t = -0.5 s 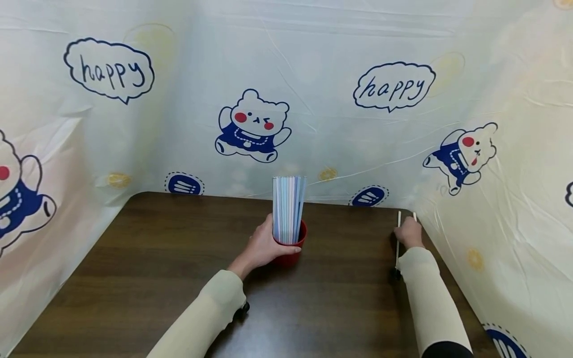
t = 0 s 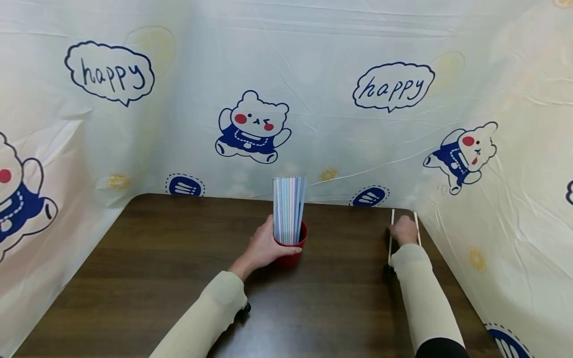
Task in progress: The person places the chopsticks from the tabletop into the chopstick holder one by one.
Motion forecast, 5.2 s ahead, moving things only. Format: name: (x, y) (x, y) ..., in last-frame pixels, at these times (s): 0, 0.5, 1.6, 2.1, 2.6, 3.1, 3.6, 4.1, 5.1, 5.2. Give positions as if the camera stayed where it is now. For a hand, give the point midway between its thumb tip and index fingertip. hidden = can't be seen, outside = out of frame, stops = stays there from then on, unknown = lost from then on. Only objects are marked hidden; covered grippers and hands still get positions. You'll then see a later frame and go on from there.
pale green-white straw (chopstick): (391, 237) (371, 239) (338, 196) (315, 199) (302, 211) hidden hidden hidden hidden hidden
right hand: (386, 229) (369, 228) (333, 185) (308, 193) (292, 211) (300, 203) (343, 195) (390, 212) (404, 227) (401, 229)

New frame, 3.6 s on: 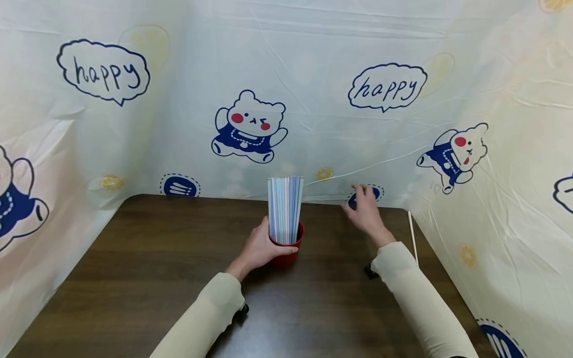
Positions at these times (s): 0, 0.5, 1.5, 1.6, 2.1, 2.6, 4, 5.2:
pale pink-white straw (chopstick): (413, 238) (412, 236) (410, 234) (409, 234) (401, 231) (376, 231) (345, 237) (310, 199)
right hand: (339, 195) (385, 211) (398, 225) (395, 227) (390, 224) (373, 221) (337, 226) (302, 194)

